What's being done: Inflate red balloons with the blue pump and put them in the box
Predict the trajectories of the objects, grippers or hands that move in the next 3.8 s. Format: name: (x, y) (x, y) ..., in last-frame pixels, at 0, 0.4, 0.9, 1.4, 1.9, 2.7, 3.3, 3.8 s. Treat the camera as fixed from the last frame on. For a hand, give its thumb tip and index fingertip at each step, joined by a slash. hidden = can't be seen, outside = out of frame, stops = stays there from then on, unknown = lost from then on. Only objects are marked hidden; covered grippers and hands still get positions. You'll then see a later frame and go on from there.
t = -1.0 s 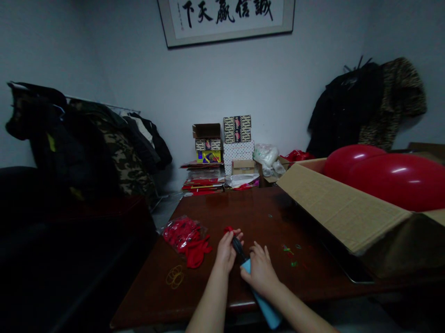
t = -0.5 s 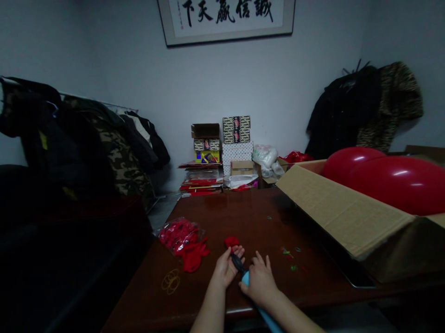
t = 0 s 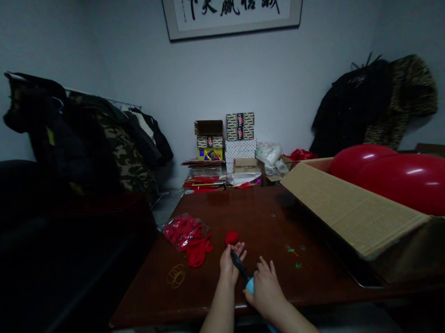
red balloon: (232, 238) (230, 233) (227, 235) (227, 235) (223, 235) stops
blue hand pump: (254, 291) (261, 304) (256, 298) (256, 296) (248, 290) (263, 312) (248, 284) (271, 318)
right hand: (245, 290)/(254, 276) (254, 305)/(262, 295) (248, 295)/(257, 289) (248, 293)/(257, 283) (236, 271)/(243, 260) (264, 326)/(269, 311) (243, 283)/(251, 274) (277, 319)/(277, 321)

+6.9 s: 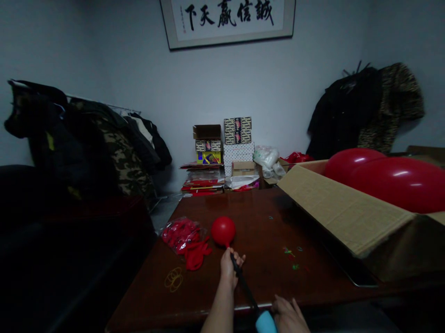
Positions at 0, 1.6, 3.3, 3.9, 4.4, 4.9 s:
blue hand pump: (264, 320) (257, 306) (261, 314) (248, 290) (274, 330) (258, 308)

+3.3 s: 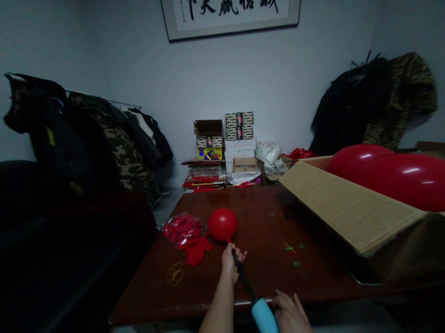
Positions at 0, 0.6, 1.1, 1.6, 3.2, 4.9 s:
blue hand pump: (261, 310) (248, 286) (273, 326) (258, 304) (264, 313) (260, 307)
right hand: (273, 329)/(269, 319) (246, 295)/(253, 285) unknown

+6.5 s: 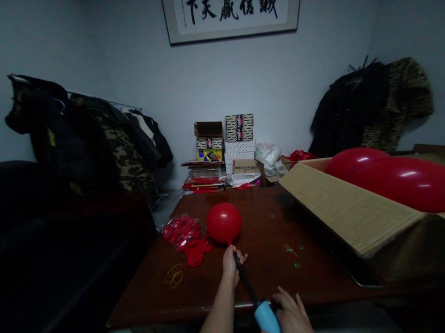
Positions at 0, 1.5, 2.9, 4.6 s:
blue hand pump: (264, 313) (283, 302) (284, 315) (283, 323)
left hand: (233, 243)/(235, 251) (243, 237)/(243, 240) (238, 244)/(238, 248) (238, 246)/(239, 252)
right hand: (271, 326)/(273, 321) (290, 320)/(292, 306) (295, 323)/(294, 326) outside/(292, 332)

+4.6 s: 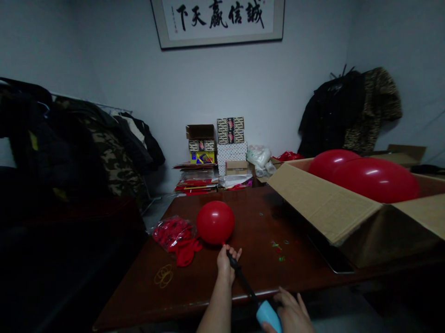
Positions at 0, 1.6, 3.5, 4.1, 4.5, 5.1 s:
blue hand pump: (266, 313) (267, 314) (258, 307) (245, 288) (269, 322) (260, 309)
right hand: (265, 323)/(274, 320) (265, 322)/(273, 317) (257, 316)/(264, 310) (241, 286)/(247, 280) (275, 324)/(273, 324) (260, 318)/(265, 311)

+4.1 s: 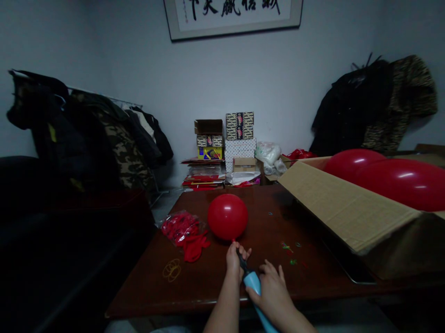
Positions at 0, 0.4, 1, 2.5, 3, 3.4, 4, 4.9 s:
red balloon: (227, 217) (223, 218) (226, 217) (226, 217) (228, 216) (227, 215) (226, 214) (221, 208)
blue hand pump: (254, 290) (281, 327) (271, 312) (278, 324) (258, 293) (256, 286) (288, 327) (250, 266)
left hand: (237, 241)/(238, 248) (236, 241)/(237, 248) (234, 241)/(237, 249) (233, 242)/(234, 250) (233, 241)/(236, 249) (231, 239)/(235, 248) (233, 237)/(236, 245) (229, 229)/(231, 235)
right hand: (251, 287)/(257, 281) (287, 329)/(284, 329) (271, 323)/(277, 315) unknown

